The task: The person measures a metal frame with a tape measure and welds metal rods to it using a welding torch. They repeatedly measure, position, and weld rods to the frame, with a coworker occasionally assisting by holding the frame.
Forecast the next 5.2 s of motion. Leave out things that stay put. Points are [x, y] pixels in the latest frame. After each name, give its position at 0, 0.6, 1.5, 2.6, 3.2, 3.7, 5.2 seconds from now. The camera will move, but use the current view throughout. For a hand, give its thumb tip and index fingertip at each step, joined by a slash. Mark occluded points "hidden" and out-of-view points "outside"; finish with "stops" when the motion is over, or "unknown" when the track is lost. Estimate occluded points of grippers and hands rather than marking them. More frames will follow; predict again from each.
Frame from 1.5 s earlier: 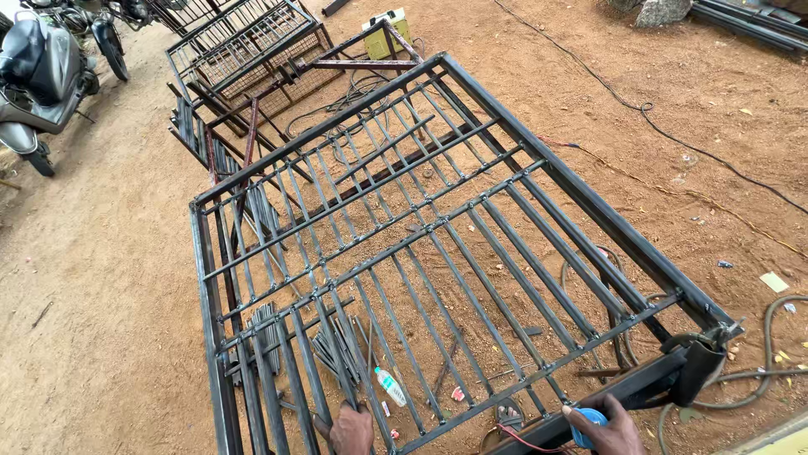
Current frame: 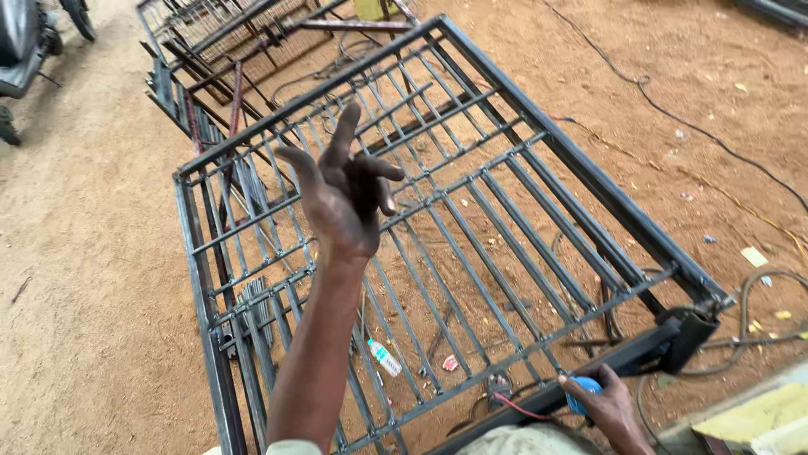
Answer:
blue tape measure: [582, 394] [585, 393] [588, 384] [588, 387] [598, 377] [606, 378] [607, 375]
left hand: [280, 151]/[362, 113] [372, 355]/[335, 338] [373, 346]/[343, 334] [373, 349]/[332, 337] [382, 348]/[337, 331] [386, 350]/[336, 343] [383, 343]/[336, 339]
right hand: [562, 379]/[576, 378] [567, 378]/[582, 376] [570, 372]/[582, 370] [569, 372]/[581, 373] [578, 366]/[592, 362] [587, 367]/[599, 360] [590, 366]/[602, 357]

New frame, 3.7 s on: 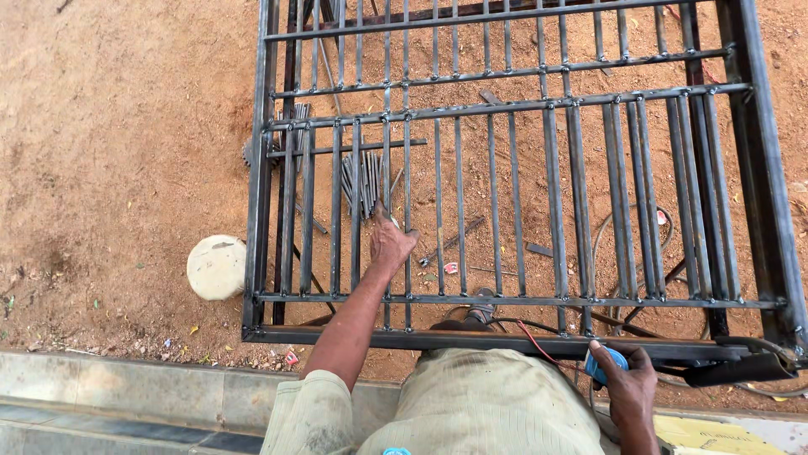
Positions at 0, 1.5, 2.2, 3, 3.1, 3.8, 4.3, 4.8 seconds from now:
blue tape measure: [605, 364] [607, 361] [597, 378] [593, 388] [593, 391] [595, 385] [594, 383] [600, 388]
thin steel rod: [347, 148] [347, 148] [340, 160] [426, 185] [452, 204] [457, 212] [465, 227] [443, 214]
left hand: [416, 234]/[372, 203] [417, 227]/[375, 200] [397, 162]/[398, 161] [494, 211]/[480, 215] [510, 240]/[499, 243] [458, 206]/[430, 193] [475, 228]/[452, 210] [446, 223]/[446, 213]
right hand: [596, 347]/[608, 346] [598, 348]/[612, 346] [586, 360]/[596, 361] [581, 373]/[594, 372] [580, 374]/[593, 373] [585, 370]/[598, 368] [585, 369]/[598, 365] [590, 372]/[604, 370]

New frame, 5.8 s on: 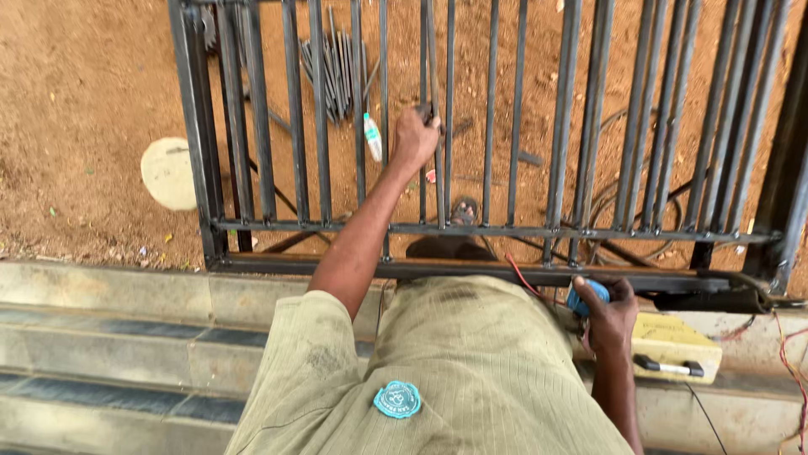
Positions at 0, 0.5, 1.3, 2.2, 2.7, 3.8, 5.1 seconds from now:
blue tape measure: [587, 297] [587, 289] [589, 288] [596, 287] [598, 274] [600, 249] [639, 250]
thin steel rod: [436, 110] [422, 104] [424, 104] [432, 93] [425, 91] [421, 99] [212, 169]
left hand: [432, 126]/[431, 109] [424, 112]/[429, 104] [426, 109]/[428, 111] [437, 97]/[438, 94] [432, 94]/[433, 103] [426, 130]/[426, 141] [222, 180]/[234, 171]
right hand: [579, 282]/[593, 278] [580, 274]/[595, 270] [582, 272]/[598, 269] [589, 271]/[605, 269] [592, 262]/[604, 258] [592, 235]/[605, 230] [617, 206]/[647, 216]

